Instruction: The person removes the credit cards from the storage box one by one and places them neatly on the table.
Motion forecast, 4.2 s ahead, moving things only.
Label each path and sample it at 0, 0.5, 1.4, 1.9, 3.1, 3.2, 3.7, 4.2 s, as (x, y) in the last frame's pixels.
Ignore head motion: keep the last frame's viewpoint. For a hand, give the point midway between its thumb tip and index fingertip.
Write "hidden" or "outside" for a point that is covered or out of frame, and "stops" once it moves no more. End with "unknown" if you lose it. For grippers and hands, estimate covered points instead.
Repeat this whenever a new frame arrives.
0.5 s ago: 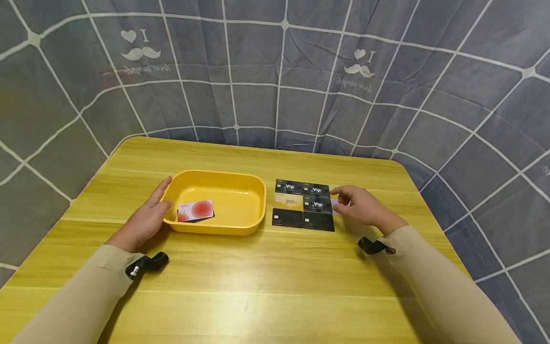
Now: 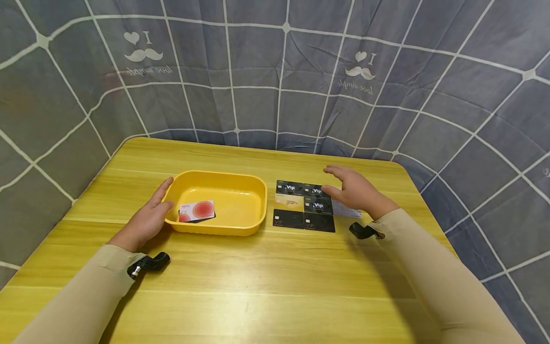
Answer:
right hand: (320, 179) (304, 172) (269, 169) (251, 174) (203, 191) (202, 194) (194, 193) (194, 201)

